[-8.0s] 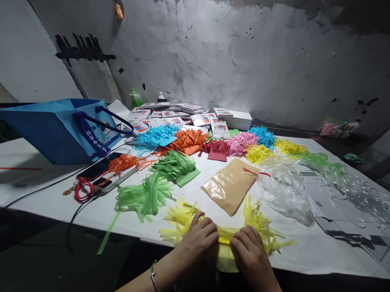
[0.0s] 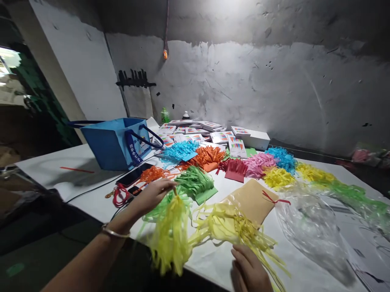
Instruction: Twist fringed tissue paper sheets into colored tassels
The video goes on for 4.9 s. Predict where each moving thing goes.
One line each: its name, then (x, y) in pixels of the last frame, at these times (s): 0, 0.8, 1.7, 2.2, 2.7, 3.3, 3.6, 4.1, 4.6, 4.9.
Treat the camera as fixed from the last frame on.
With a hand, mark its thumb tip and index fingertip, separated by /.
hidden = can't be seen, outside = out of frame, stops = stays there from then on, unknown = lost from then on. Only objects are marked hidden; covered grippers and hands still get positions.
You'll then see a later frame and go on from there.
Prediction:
yellow fringed tissue tassel: (172, 230) (161, 216) stops
yellow fringed tissue tassel: (227, 225) (226, 256) (233, 258) (237, 263) (234, 262) (231, 275) (240, 277) (233, 276) (237, 287) (236, 283)
left hand: (175, 190)/(180, 188) (196, 263)/(207, 252) (224, 275)/(228, 271) outside/(235, 281) (223, 253)/(223, 261) (198, 257)/(210, 242) outside/(238, 282) (221, 262)/(222, 270) (229, 283)/(232, 286) (225, 272)/(226, 278)

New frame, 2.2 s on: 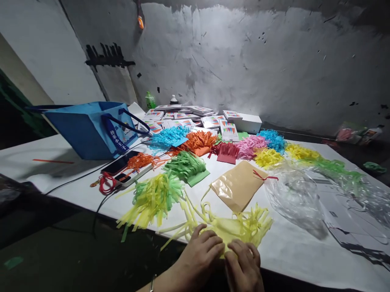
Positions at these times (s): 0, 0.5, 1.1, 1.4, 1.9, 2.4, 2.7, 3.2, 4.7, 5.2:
yellow fringed tissue tassel: (227, 233) (224, 232) (222, 242) (229, 243) (223, 242) (226, 250) (226, 247) (226, 251) hidden hidden
left hand: (224, 259)/(224, 247) (214, 226)/(214, 232) (189, 231)/(200, 218) (219, 257)/(226, 247) (212, 234)/(213, 239) (219, 249)/(222, 251) (215, 241)/(216, 245) (218, 245)/(218, 251) unknown
right hand: (232, 259)/(226, 254) (237, 230)/(234, 229) (237, 260)/(229, 255) (239, 260)/(231, 254) (237, 241)/(232, 238) (239, 256)/(233, 256) (240, 246)/(235, 247) (240, 252)/(234, 255) unknown

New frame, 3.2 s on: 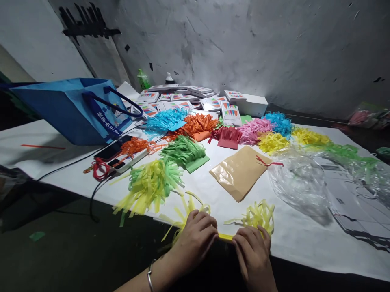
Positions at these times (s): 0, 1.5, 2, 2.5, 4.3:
yellow fringed tissue tassel: (225, 237) hidden hidden hidden (281, 278)
clear plastic bag: (300, 187) (300, 187) (306, 182) (301, 185) (323, 191)

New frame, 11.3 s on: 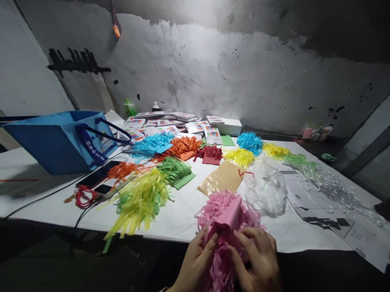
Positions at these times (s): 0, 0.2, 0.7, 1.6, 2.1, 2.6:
stack of pink fringed tissue: (227, 232) (227, 232) (229, 232) (228, 229) (227, 224) (228, 223)
left hand: (220, 234)/(224, 228) (220, 235)/(225, 228) (222, 237)/(226, 229) (214, 227)/(216, 202) (213, 213)/(214, 211) (204, 217)/(206, 220)
right hand: (234, 244)/(233, 236) (245, 240)/(242, 239) (244, 244)/(239, 228) (237, 210)/(230, 212) (231, 208)/(225, 208) (251, 205)/(244, 207)

